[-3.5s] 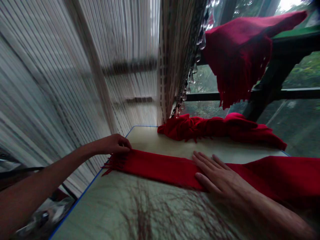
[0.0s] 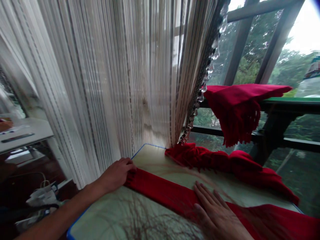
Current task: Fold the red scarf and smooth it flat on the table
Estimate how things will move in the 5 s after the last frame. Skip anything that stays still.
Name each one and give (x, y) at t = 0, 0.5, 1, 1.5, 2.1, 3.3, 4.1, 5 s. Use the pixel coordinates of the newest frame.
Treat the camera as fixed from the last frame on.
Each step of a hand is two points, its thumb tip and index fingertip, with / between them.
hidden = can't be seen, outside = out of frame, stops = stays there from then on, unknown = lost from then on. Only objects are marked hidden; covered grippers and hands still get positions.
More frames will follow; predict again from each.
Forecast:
left hand: (122, 170)/(132, 169) (121, 167)/(129, 167) (121, 160)/(126, 163) (185, 210)/(185, 188) (155, 171)/(159, 161) (195, 214)/(196, 184) (195, 217)/(194, 183) (195, 217)/(193, 182)
right hand: (194, 207)/(189, 189) (195, 207)/(189, 189) (195, 205)/(192, 187) (194, 206)/(192, 187) (193, 198)/(194, 179) (195, 204)/(195, 179) stops

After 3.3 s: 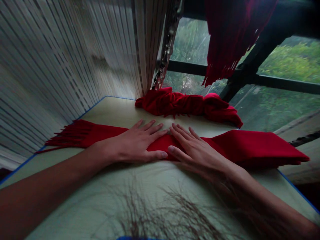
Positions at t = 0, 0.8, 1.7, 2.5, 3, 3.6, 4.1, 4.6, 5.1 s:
left hand: (168, 156)/(169, 131) (168, 159)/(167, 130) (167, 159)/(166, 130) (168, 160)/(165, 130) (166, 149)/(166, 129) (163, 150)/(167, 131) (167, 159)/(173, 136) (168, 152)/(172, 131) (168, 150)/(173, 129)
right hand: (168, 148)/(168, 127) (166, 148)/(168, 126) (167, 149)/(168, 127) (168, 146)/(170, 127) (169, 145)/(168, 124) (170, 145)/(163, 129) (171, 151)/(169, 129) (171, 145)/(169, 124) (175, 138)/(170, 115)

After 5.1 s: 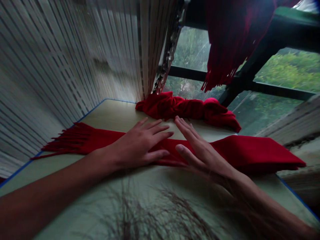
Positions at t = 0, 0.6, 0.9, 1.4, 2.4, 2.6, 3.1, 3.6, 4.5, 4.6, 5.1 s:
left hand: (170, 156)/(174, 133) (185, 171)/(196, 139) (185, 181)/(197, 142) (165, 155)/(165, 135) (169, 164)/(168, 136) (169, 164)/(166, 135) (169, 163)/(166, 136) (169, 162)/(166, 135) (168, 160)/(173, 144) stops
right hand: (178, 144)/(172, 120) (229, 113)/(178, 111) (230, 116)/(180, 107) (170, 155)/(168, 136) (169, 157)/(167, 133) (171, 156)/(168, 133) (172, 156)/(169, 135) (175, 160)/(170, 134) (167, 192)/(166, 160) (168, 192)/(166, 161) (173, 191)/(168, 164)

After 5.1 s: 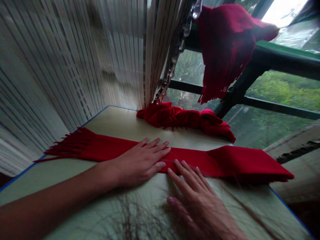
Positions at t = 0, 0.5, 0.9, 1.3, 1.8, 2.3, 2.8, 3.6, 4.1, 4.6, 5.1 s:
left hand: (166, 165)/(171, 150) (167, 171)/(171, 150) (168, 171)/(171, 150) (168, 171)/(171, 150) (168, 172)/(171, 150) (170, 172)/(170, 146) (171, 168)/(167, 144) unknown
right hand: (169, 198)/(165, 170) (170, 198)/(166, 174) (170, 200)/(166, 176) (169, 201)/(166, 176) (170, 199)/(168, 174) (179, 163)/(174, 145) (168, 167)/(165, 143) (171, 165)/(169, 142) (169, 165)/(168, 144) stops

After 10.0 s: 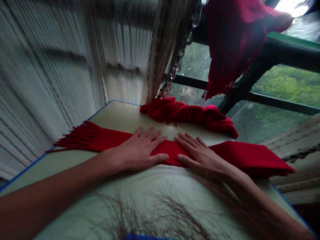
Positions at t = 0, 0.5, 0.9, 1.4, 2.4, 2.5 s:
left hand: (170, 158)/(168, 138) (171, 157)/(169, 138) (168, 157)/(167, 138) (167, 156)/(168, 138) stops

